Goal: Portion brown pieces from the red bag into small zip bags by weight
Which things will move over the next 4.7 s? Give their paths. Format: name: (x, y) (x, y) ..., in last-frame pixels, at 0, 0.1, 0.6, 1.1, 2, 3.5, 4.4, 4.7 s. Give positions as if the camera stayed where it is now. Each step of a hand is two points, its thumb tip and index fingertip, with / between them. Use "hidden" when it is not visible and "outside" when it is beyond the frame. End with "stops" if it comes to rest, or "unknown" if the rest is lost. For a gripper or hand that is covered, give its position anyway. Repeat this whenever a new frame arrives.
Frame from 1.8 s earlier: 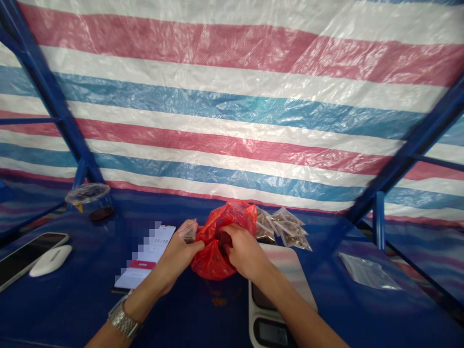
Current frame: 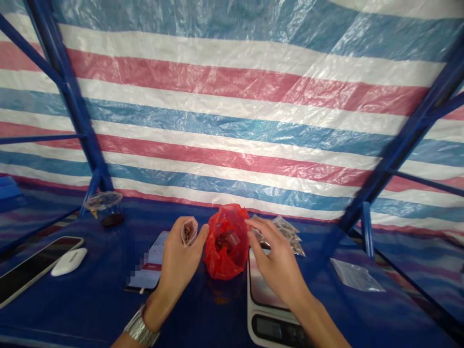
small clear zip bag: (188, 233) (205, 240) (277, 272) (273, 273) (273, 273) (232, 250) (278, 272) (279, 277)
left hand: (205, 224)/(197, 231) (222, 233)/(213, 236) (257, 263)/(249, 250) (201, 272)/(221, 256) (238, 276)/(252, 278) (232, 242)/(237, 245) (254, 262)/(250, 245) (243, 263)/(247, 258)
right hand: (250, 234)/(241, 224) (257, 249)/(251, 232) (279, 252)/(277, 257) (308, 251)/(302, 247) (300, 252)/(292, 253) (229, 234)/(223, 231) (280, 248)/(277, 249) (304, 245)/(296, 241)

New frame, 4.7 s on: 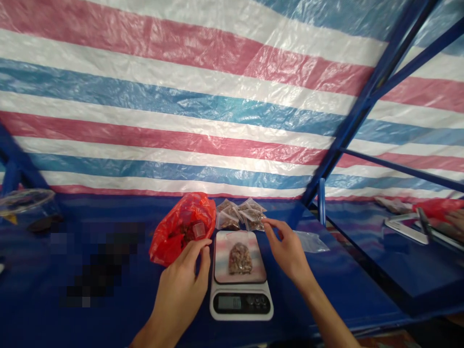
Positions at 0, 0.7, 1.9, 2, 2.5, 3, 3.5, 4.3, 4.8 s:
small clear zip bag: (240, 257) (240, 257) (223, 249) (224, 249) (223, 251) (242, 248) (253, 215) stops
small clear zip bag: hidden hidden hidden hidden hidden hidden hidden (245, 275) (213, 267)
left hand: (204, 250)/(210, 244) (202, 251)/(209, 248) (213, 237)/(218, 238) (215, 238)/(219, 239) (217, 240)/(220, 240) (217, 243)/(222, 232) (206, 251)/(215, 244) (264, 305)/(244, 250) (213, 271)/(215, 250)
right hand: (265, 224)/(260, 221) (255, 231)/(249, 232) (231, 235)/(232, 240) (231, 234)/(233, 240) (222, 237)/(222, 240) (246, 227)/(242, 228) (277, 216)/(275, 215) (250, 273)/(252, 263) (241, 249)/(239, 247)

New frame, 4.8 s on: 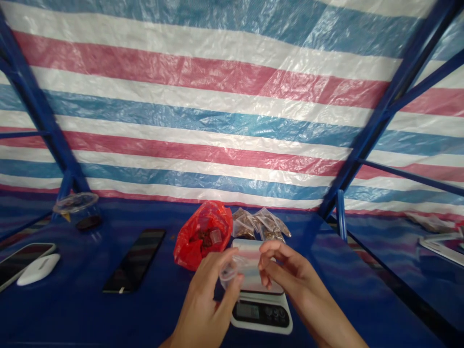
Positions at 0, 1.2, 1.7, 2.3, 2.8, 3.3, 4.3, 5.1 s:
red plastic bag: (203, 234) (210, 240) (210, 238) (207, 238) (214, 235) (213, 235) (210, 238) (215, 233)
small clear measuring cup: (215, 237) (215, 247) hidden hidden hidden hidden (219, 239) (218, 239)
small clear zip bag: (233, 271) (177, 234) (175, 231) (173, 231) (185, 235) (181, 232) (177, 239) (189, 236)
left hand: (233, 274)/(235, 255) (182, 239)/(181, 222) (177, 241)/(180, 221) (184, 236)/(184, 221) (203, 246)/(189, 231) (203, 233)/(199, 224) (196, 239)/(196, 228) (200, 243)/(197, 241)
right hand: (261, 254)/(258, 254) (221, 250)/(216, 242) (216, 248)/(208, 233) (219, 239)/(214, 237) (226, 236)/(221, 236) (226, 238)/(218, 233) (224, 241)/(217, 236) (228, 234)/(221, 233)

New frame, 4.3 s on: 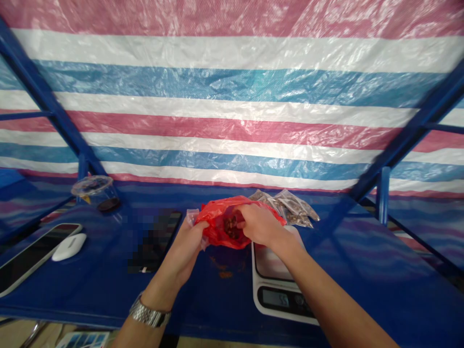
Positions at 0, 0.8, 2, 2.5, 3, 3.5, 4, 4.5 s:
small clear measuring cup: (238, 221) (237, 222) (238, 223) (235, 217) (232, 211) (255, 210) (282, 234) (282, 249)
small clear zip bag: (194, 221) (206, 219) (207, 229) (197, 220) (174, 213) (238, 228) (262, 246) (272, 257)
left hand: (215, 222)/(214, 210) (219, 226)/(216, 224) (222, 225)/(229, 218) (215, 224)/(214, 214) (201, 207)/(184, 194) (246, 228)/(239, 214) (285, 268)/(263, 230) (293, 278)/(273, 236)

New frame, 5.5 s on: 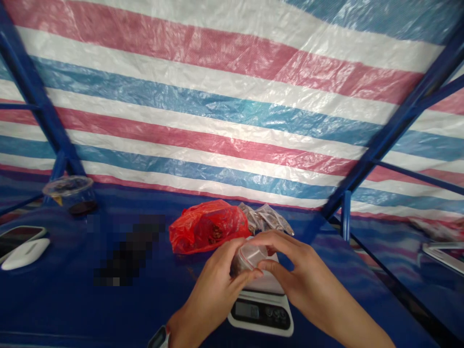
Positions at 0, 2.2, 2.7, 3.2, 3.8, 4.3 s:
red plastic bag: (208, 227) (208, 217) (213, 223) (209, 222) (210, 223) (207, 226)
small clear measuring cup: (251, 257) hidden hidden (217, 232) (207, 233) (209, 235)
small clear zip bag: (243, 262) (199, 231) (192, 235) (189, 232) (184, 230) (183, 234)
left hand: (258, 269)/(252, 244) (211, 231)/(202, 228) (203, 240)/(199, 231) (204, 230)/(196, 224) (198, 228)/(191, 220) (198, 229)/(188, 220)
right hand: (258, 260)/(244, 247) (221, 236)/(213, 235) unknown

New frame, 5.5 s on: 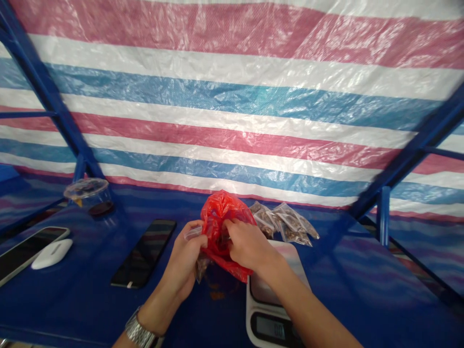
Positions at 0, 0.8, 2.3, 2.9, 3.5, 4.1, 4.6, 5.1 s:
small clear measuring cup: (225, 233) (220, 222) (223, 237) (223, 237) (223, 237) (223, 237) (223, 237) hidden
small clear zip bag: (196, 239) hidden (263, 282) (285, 270) (285, 270) (285, 270) (289, 257) (285, 255)
right hand: (234, 243)/(225, 233) (225, 234)/(218, 226) (275, 275)/(268, 275) (319, 243)/(310, 242) (329, 249)/(317, 251) (318, 248)/(307, 251) (283, 254)/(282, 233) (290, 241)/(286, 228)

